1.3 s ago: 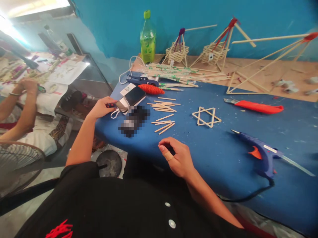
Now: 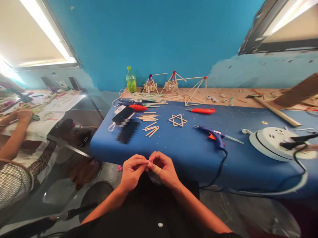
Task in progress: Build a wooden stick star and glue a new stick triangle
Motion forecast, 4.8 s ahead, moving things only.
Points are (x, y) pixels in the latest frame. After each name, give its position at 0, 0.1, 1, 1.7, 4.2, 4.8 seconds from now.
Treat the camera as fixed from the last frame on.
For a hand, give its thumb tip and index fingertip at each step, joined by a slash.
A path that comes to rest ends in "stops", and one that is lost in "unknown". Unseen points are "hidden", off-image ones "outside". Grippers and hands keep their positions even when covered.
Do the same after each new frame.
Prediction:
left hand: (148, 163)/(149, 164) (150, 170)/(151, 170) (145, 237)/outside (148, 233)/(148, 233) (150, 132)/(148, 123) (148, 126)/(150, 125)
right hand: (147, 164)/(151, 163) (149, 168)/(153, 167) (171, 229)/(186, 235) (139, 213)/(133, 203) (169, 135)/(164, 131) (152, 129)/(145, 119)

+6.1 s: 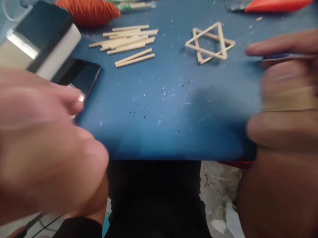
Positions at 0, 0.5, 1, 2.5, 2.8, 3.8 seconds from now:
short wooden stick: (133, 56) (133, 56) (133, 56) (154, 102) (163, 102) (167, 106)
short wooden stick: (136, 60) (136, 60) (136, 60) (156, 99) (167, 101) (173, 104)
short wooden stick: hidden hidden hidden (155, 100) (163, 102) (168, 105)

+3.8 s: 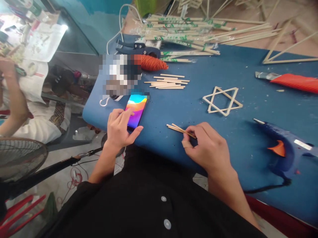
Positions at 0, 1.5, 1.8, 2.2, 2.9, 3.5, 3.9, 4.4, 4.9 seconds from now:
short wooden stick: (178, 130) (179, 128) (180, 127) (181, 126) (181, 126) (185, 123) (176, 119) stops
short wooden stick: (182, 130) (184, 128) (185, 128) (186, 127) (186, 130) (196, 128) (195, 127) stops
short wooden stick: (179, 130) (180, 127) (181, 127) (182, 124) (183, 127) (194, 126) (193, 125) stops
left hand: (142, 125)/(136, 109) (132, 152)/(131, 118) (143, 129)/(119, 109) (137, 121)/(116, 102) (171, 139)/(173, 129) (182, 128)/(188, 121) (175, 121)/(172, 123) (176, 122)/(172, 124) (140, 106)/(123, 94)
right hand: (188, 133)/(187, 134) (187, 131)/(187, 131) (187, 131)/(187, 131) (189, 130)/(188, 131) (188, 132)/(189, 132) (196, 131)/(197, 134) stops

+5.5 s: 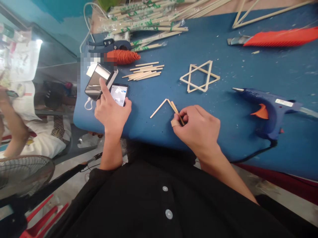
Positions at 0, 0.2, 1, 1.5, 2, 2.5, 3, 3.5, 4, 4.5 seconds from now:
short wooden stick: (158, 108) (158, 108) (159, 108) (160, 106) (161, 97) stops
short wooden stick: (177, 112) (177, 112) (173, 109) (174, 108) (174, 99) stops
short wooden stick: (175, 111) (175, 111) (165, 120) (166, 117) (167, 108) (167, 110) stops
left hand: (125, 100)/(99, 78) (124, 100)/(100, 76) (149, 121)/(153, 116) (152, 116)/(159, 112) (154, 106)/(160, 106) (151, 109)/(159, 110) (152, 110)/(159, 109) (150, 109)/(156, 108) (153, 110)/(160, 108) (153, 110)/(160, 108)
right hand: (179, 115)/(181, 118) (179, 115)/(181, 118) (168, 123)/(170, 117) (179, 120)/(173, 119) (178, 111)/(171, 110) (179, 112)/(170, 107) (177, 113)/(171, 107) (180, 115)/(172, 110) stops

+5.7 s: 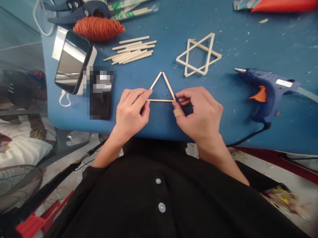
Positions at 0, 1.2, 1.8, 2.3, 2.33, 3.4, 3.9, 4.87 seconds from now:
right hand: (179, 101)/(175, 100) (179, 104)/(173, 98) (179, 103)/(172, 99) (178, 102)/(172, 98) (179, 102)/(172, 98) (178, 103)/(166, 92) (178, 103)/(166, 91) (177, 103)/(170, 90)

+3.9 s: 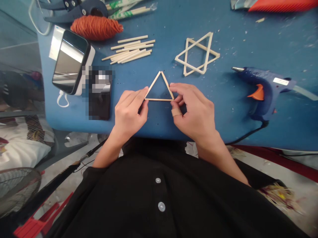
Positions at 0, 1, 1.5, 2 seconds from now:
blue hot glue gun: (268, 85) (268, 85) (268, 85) (296, 76)
left hand: (144, 100)/(152, 89) (144, 99)/(150, 88) (144, 101)/(149, 87) (149, 123)/(159, 122)
right hand: (177, 102)/(166, 91) (176, 102)/(170, 90) (272, 104)/(273, 102) (283, 99)/(294, 96)

